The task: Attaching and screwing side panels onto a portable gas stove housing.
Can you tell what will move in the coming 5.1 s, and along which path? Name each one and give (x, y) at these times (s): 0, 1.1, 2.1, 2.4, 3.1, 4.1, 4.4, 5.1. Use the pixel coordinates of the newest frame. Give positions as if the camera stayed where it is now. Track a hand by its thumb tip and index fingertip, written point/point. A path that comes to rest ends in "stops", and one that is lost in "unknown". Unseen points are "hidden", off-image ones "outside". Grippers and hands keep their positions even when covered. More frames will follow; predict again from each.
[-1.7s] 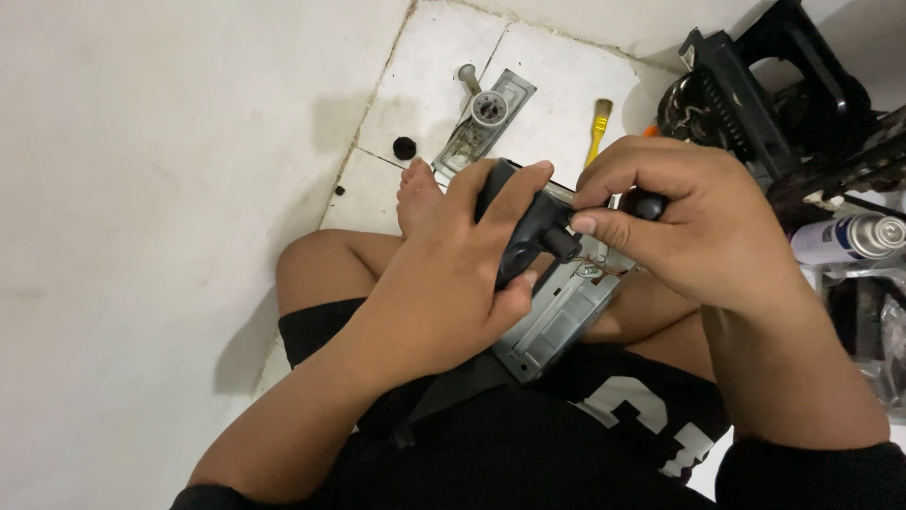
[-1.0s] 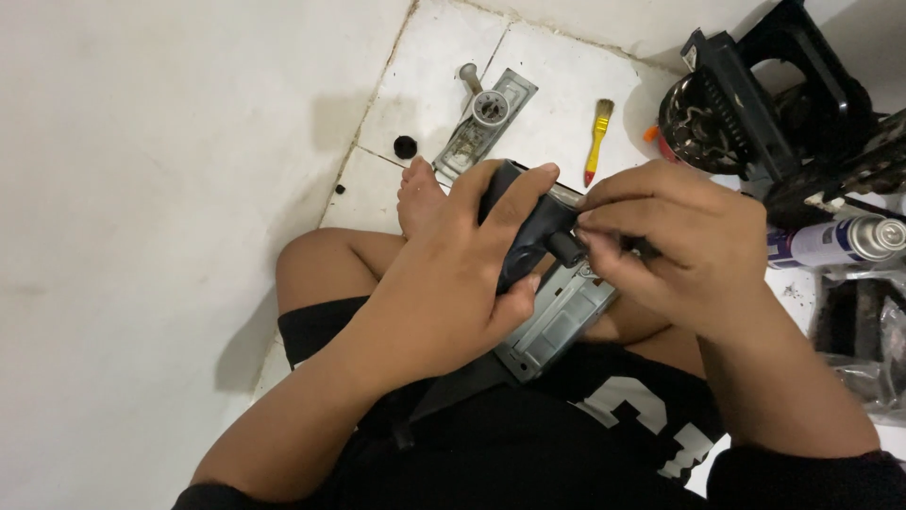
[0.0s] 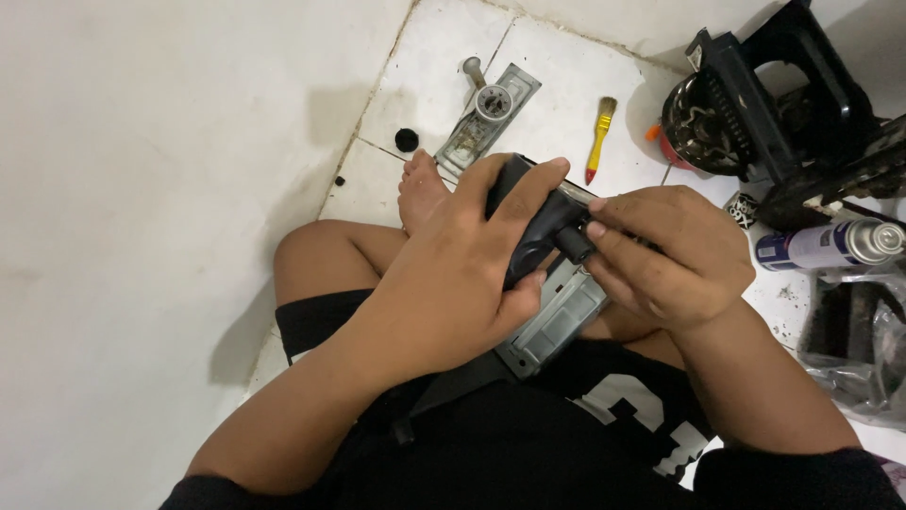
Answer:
black-handled screwdriver: hidden hidden (660, 232) (663, 223) (653, 218) (636, 209) (638, 210) (720, 270)
left hand: (542, 281)/(558, 167) (545, 291)/(569, 175) (545, 288)/(570, 171) (552, 280)/(574, 202) (547, 260)/(547, 166) (531, 246)/(530, 143) stops
right hand: (583, 241)/(595, 235) (592, 238)/(604, 241) (607, 253)/(613, 245) (610, 242)/(614, 234) (599, 222)/(600, 213) (575, 205)/(576, 189) (584, 210)/(582, 191) (782, 322)/(826, 284)

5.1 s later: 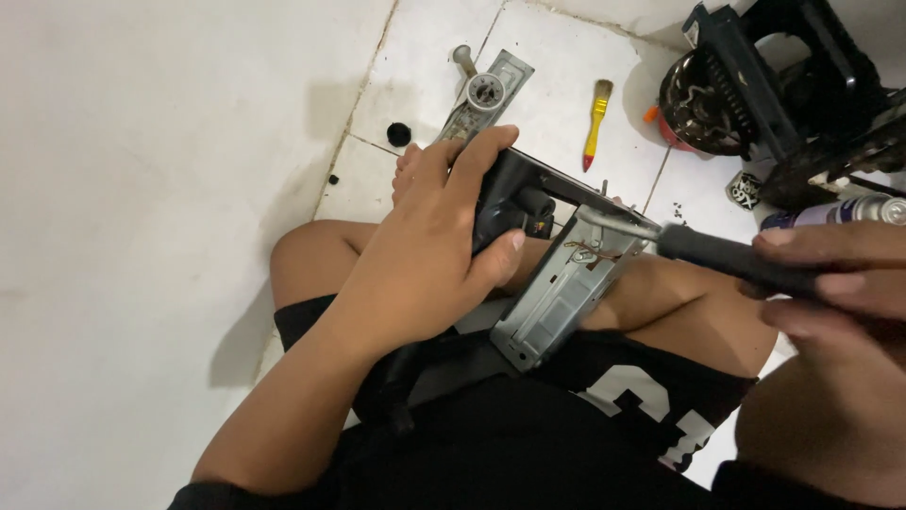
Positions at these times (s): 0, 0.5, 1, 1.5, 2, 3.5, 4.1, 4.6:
black portable gas stove housing: (503, 286) (505, 285) (506, 286) (504, 288) (501, 288) (515, 294) stops
black-handled screwdriver: (715, 252) (679, 243) (675, 246) (668, 254) (651, 260) (647, 244) (633, 263) (653, 281)
left hand: (513, 241)/(508, 132) (515, 240)/(511, 132) (518, 243)/(511, 133) (517, 246)/(513, 135) (514, 242)/(511, 133) (518, 249)/(513, 139) (524, 256)/(522, 151) (526, 259)/(524, 148)
right hand: (781, 303)/(825, 263) (738, 294)/(805, 286) (729, 293)/(792, 284) (707, 307)/(760, 294) (675, 312)/(731, 292) (669, 281)/(718, 212) (672, 346)/(677, 290) (666, 342)/(697, 281)

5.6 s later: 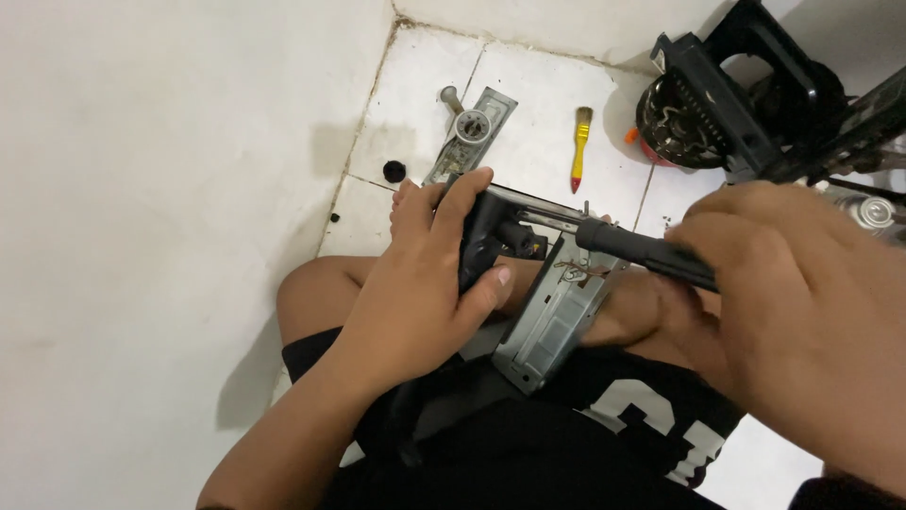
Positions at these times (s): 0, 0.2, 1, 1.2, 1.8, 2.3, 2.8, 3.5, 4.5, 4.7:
black portable gas stove housing: (498, 307) (497, 309) (505, 302) (509, 297) (523, 293) (415, 269) (451, 150) (465, 196) (518, 183) (509, 207)
black-handled screwdriver: (623, 245) (607, 260) (748, 259) (837, 216) (776, 286) hidden hidden hidden hidden hidden
left hand: (502, 274)/(481, 174) (503, 275)/(486, 173) (470, 272)/(448, 159) (467, 275)/(433, 158) (437, 376)/(445, 211) (238, 252)/(253, 195) (472, 344)/(495, 350) (546, 339)/(565, 322) (423, 254)/(378, 200) (404, 217)/(370, 170)
right hand: (666, 288)/(688, 230) (674, 340)/(659, 267) (763, 297)/(778, 291) (865, 275)/(847, 280) (799, 306)/(809, 298) (744, 338)/(748, 331) (766, 259)/(778, 245) (559, 231)/(571, 213) (604, 277)/(647, 175) (580, 308)/(629, 203)

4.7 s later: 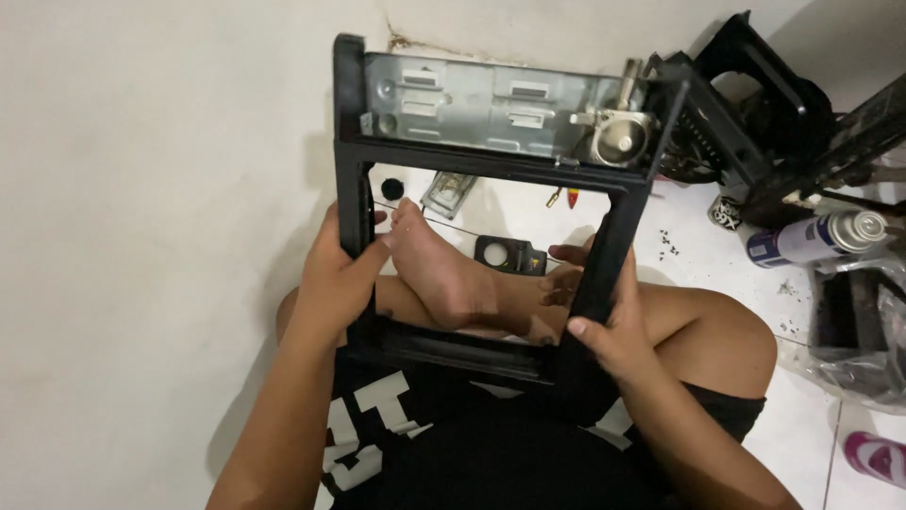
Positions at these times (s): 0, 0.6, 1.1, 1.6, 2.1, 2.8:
black portable gas stove housing: (498, 227) (442, 262) (420, 294) (418, 301) (415, 318) (414, 310)
left hand: (394, 238)/(360, 191) (345, 220)/(365, 175) (381, 236)/(399, 217) (384, 241)/(399, 229) (382, 250)/(401, 240) (371, 247)/(383, 208)
right hand: (570, 324)/(615, 221) (535, 377)/(497, 323) (530, 424)/(497, 396) (602, 437)/(559, 375) (615, 325)/(590, 275) (606, 284)/(598, 249)

